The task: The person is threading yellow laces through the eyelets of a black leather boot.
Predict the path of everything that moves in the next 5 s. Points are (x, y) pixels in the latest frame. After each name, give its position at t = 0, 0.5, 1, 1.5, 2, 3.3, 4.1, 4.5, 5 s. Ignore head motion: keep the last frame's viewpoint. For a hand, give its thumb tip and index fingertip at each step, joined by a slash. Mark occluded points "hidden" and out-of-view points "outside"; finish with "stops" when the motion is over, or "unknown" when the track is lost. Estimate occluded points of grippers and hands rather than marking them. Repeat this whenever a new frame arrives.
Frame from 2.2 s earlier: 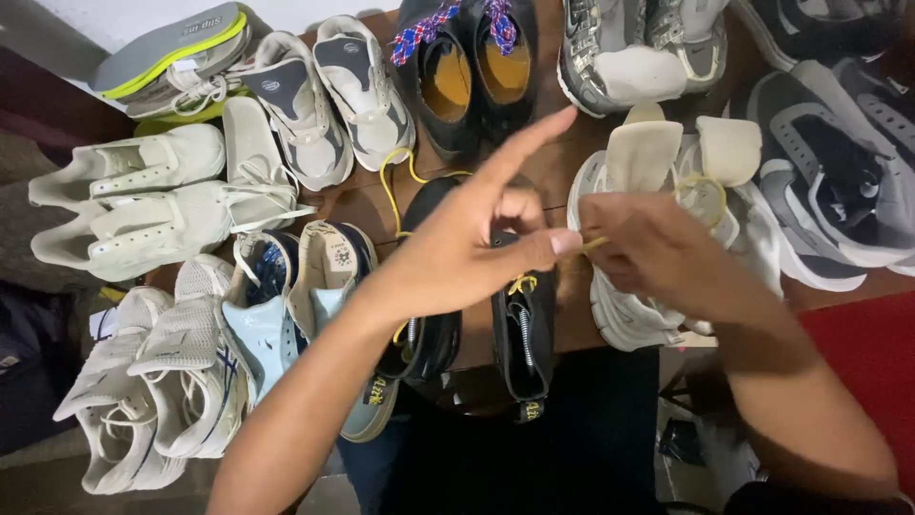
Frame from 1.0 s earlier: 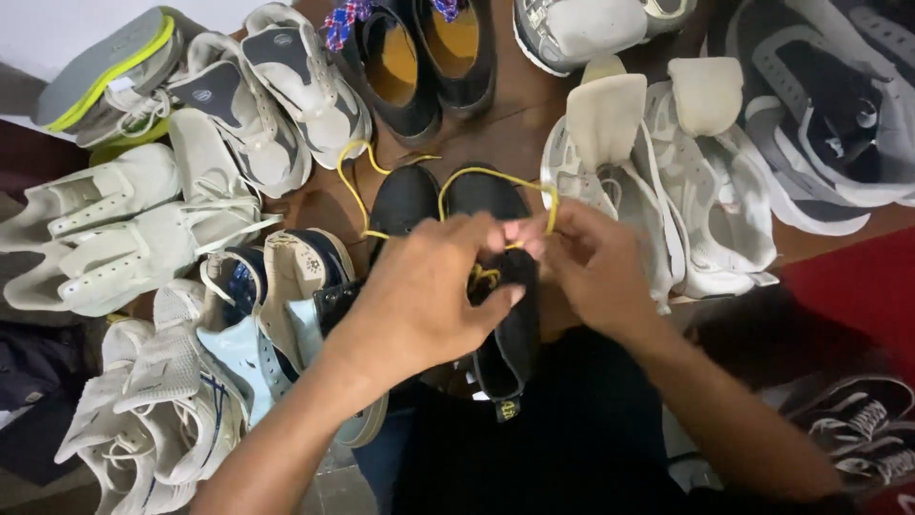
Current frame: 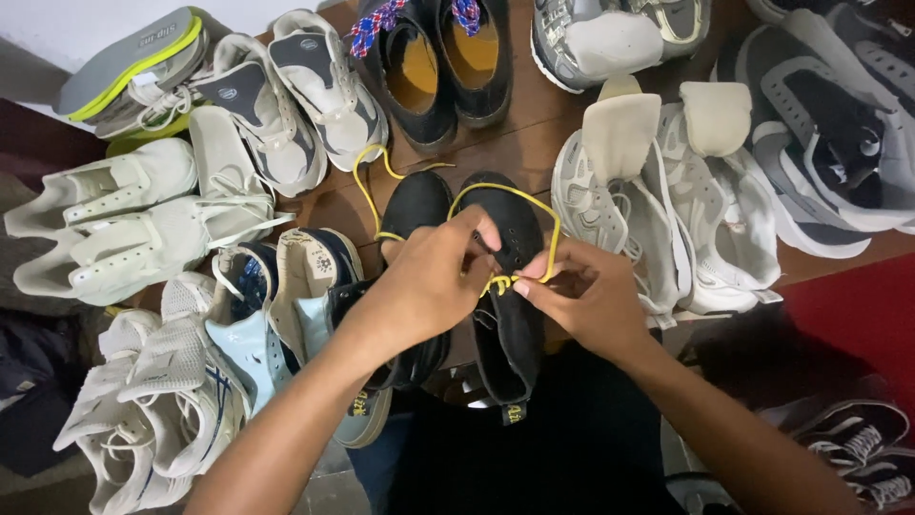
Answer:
black leather boot: (506, 293) (508, 297) (509, 299) (500, 300) (499, 302) (482, 301) stops
yellow shoelace: (522, 257) (528, 264) (525, 268) (517, 267) (515, 271) (475, 218) (580, 234) (492, 278) (489, 279)
left hand: (486, 262)/(495, 252) (493, 279)/(508, 232) (499, 274)/(506, 237) (495, 274)/(505, 231) (494, 283)/(509, 244) (234, 74)/(232, 65) (471, 240)/(442, 269) (441, 224)/(445, 231) (433, 226)/(436, 233)
right hand: (521, 284)/(528, 270) (509, 319)/(519, 281) (525, 298)/(526, 273) (530, 286)/(519, 271) (525, 294)/(525, 281) (477, 182)/(466, 208) (475, 389)/(457, 361) (555, 402)/(494, 360) (509, 373)/(525, 373)

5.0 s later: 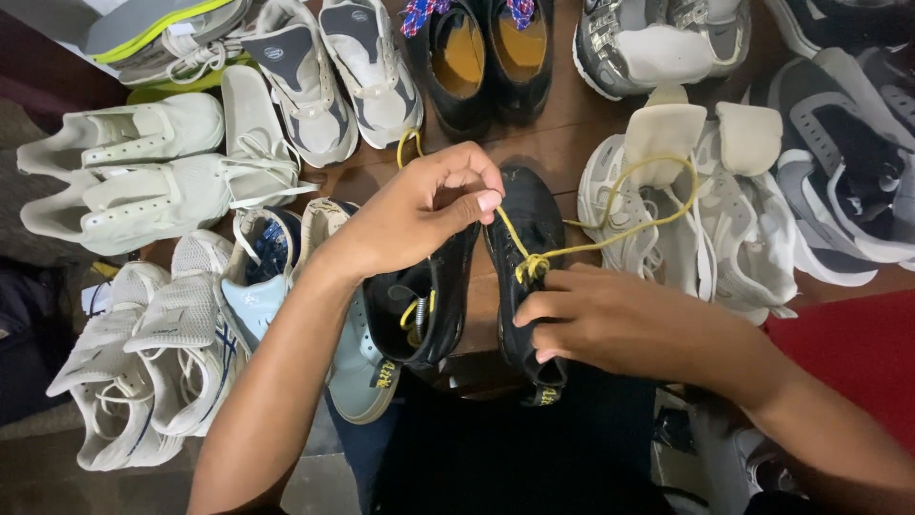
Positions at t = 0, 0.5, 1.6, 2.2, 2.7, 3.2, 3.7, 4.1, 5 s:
yellow shoelace: (540, 257) (539, 257) (533, 258) (529, 257) (531, 261) (544, 261) (616, 199) (526, 250) (547, 245)
left hand: (498, 198)/(498, 206) (502, 190)/(501, 191) (512, 189)/(514, 192) (473, 234)/(484, 231) (560, 362)/(522, 263) (534, 345)/(528, 258) (535, 350)/(533, 266) (527, 343)/(523, 235) (540, 343)/(513, 312)
right hand: (546, 353)/(560, 355) (556, 390)/(549, 379) (499, 335)/(516, 343) (541, 350)/(525, 329) (561, 337)/(589, 345) (550, 256)/(503, 250) (512, 281)/(494, 274) (519, 192)/(539, 223) (688, 38)/(698, 34)

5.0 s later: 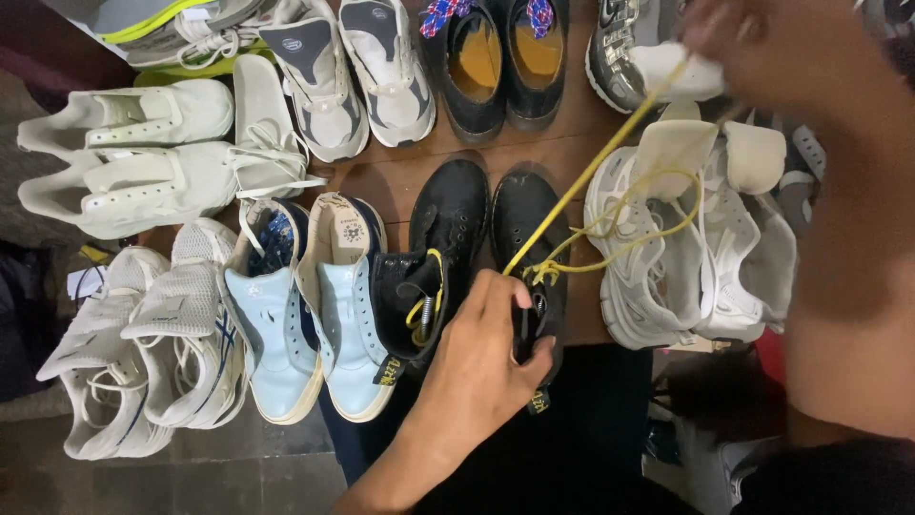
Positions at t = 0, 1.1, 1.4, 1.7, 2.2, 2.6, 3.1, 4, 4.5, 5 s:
black leather boot: (533, 279) (520, 262) (517, 254) (511, 256) (506, 253) (502, 252) (495, 258) (490, 241) (495, 246) (509, 256)
yellow shoelace: (555, 250) (567, 250) (581, 246) (562, 252) (566, 255) (577, 275) (572, 280) (533, 255) (524, 251) (533, 252)
left hand: (550, 346)/(526, 313) (545, 343)/(521, 277) (557, 326)/(544, 330) (539, 327)/(548, 323) (552, 302)/(556, 335) (551, 302)/(555, 323) (548, 306)/(554, 323) (512, 294)/(509, 281) (511, 303)/(501, 303) (513, 308)/(498, 287)
right hand: (705, 55)/(715, 52) (599, 126)/(584, 140) (643, 118)/(639, 144) (576, 232)/(577, 234) (542, 244)/(536, 250) (591, 235)/(565, 261) (579, 249)/(548, 264) (526, 253)/(516, 265) (510, 255)/(501, 259) (505, 254)/(505, 261)

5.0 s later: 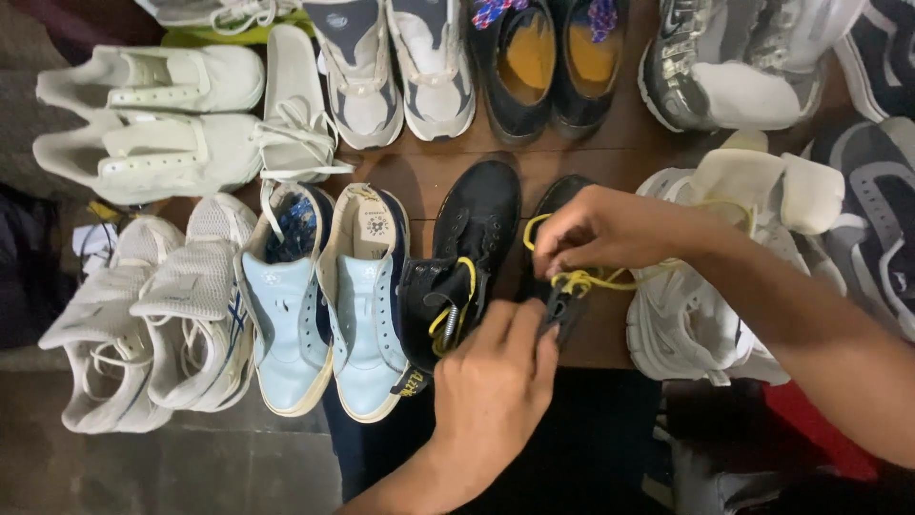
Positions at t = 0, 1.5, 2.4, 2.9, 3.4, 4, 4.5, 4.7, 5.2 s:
black leather boot: (558, 282) (606, 311) stops
yellow shoelace: (579, 278) (590, 290) (642, 302) stops
yellow shoelace: (453, 306) (464, 292) (459, 304) (236, 439) (393, 306) (513, 298) (381, 405) (266, 357) (404, 298)
left hand: (552, 335)/(538, 312) (444, 336)/(424, 285) (442, 326)/(425, 304) outside (6, 243)/outside (419, 353)/(444, 365) outside outside (490, 374)/(441, 215)
right hand: (546, 275)/(545, 282) (579, 254)/(555, 272) (564, 287)/(534, 265) (456, 401)/(438, 368) (494, 281)/(456, 313) (641, 215)/(669, 232) (390, 448)/(350, 362) (447, 389)/(438, 398) (431, 392)/(442, 376)

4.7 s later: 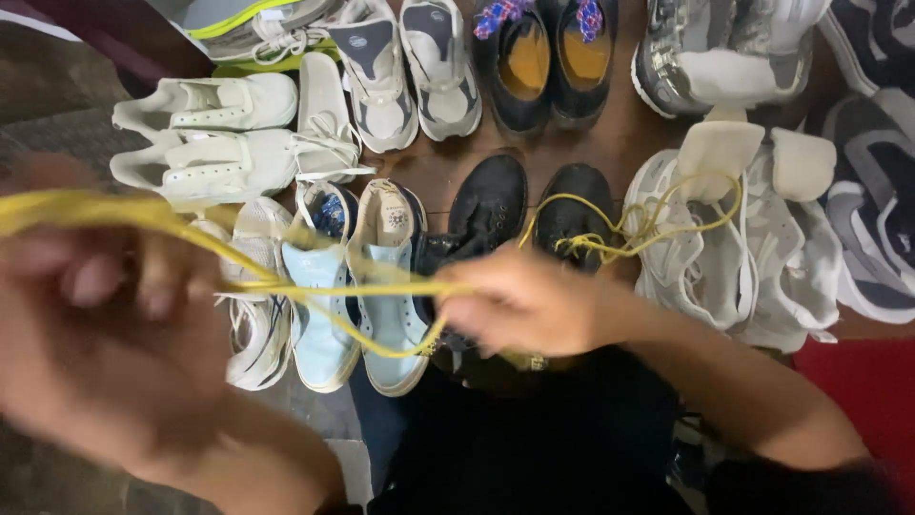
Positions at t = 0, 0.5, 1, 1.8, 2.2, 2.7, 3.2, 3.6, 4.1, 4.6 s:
yellow shoelace: (300, 279) (412, 256) (458, 289) (451, 291) (448, 300) (453, 292) (471, 279) (502, 255) (414, 290) (401, 265)
left hand: (39, 247)/(92, 273) (488, 320)/(439, 181) (433, 305)/(443, 307) (456, 314)/(446, 311) (480, 307)/(456, 305) (468, 288)/(456, 314) (461, 292)/(431, 292) (507, 264)/(503, 268) (397, 280)/(392, 290) (447, 292)/(422, 217)
right hand: (447, 318)/(440, 330) (434, 324)/(444, 312) (504, 308)/(515, 301) (498, 262)/(483, 269) (492, 266)/(476, 276) (495, 262)/(488, 266) (548, 323)/(510, 275) (475, 316)/(459, 260) (491, 313)/(511, 309) (429, 243)/(437, 247)

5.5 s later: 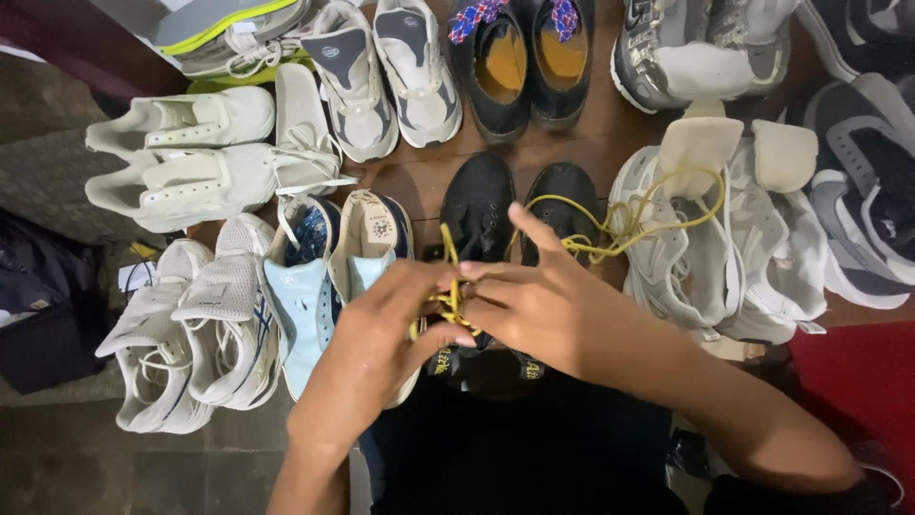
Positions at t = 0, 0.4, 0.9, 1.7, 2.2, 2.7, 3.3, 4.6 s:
black leather boot: (555, 250) (555, 250) (555, 250) (555, 250) (555, 250) (568, 255) (549, 268) (541, 267)
black leather boot: (472, 250) (472, 250) (472, 250) (483, 248) (458, 234) stops
yellow shoelace: (608, 239) (608, 239) (608, 239) (608, 239) (608, 239) (608, 239) (608, 239) (523, 208)
yellow shoelace: (450, 293) (438, 278) (441, 294) (455, 268) (424, 260) stops
left hand: (468, 338)/(465, 276) (462, 316)/(457, 323) (414, 313)/(389, 243) (449, 284)/(453, 240) (481, 278)/(420, 230) (553, 319)/(539, 307) (478, 291)/(511, 235) (349, 3)/(374, 42)
right hand: (493, 313)/(475, 309) (490, 274)/(503, 269) (574, 267)/(578, 261) (603, 249)/(589, 217) (612, 245)/(587, 206) (568, 273)/(556, 224) (564, 260)/(536, 216) (572, 231)/(536, 230)

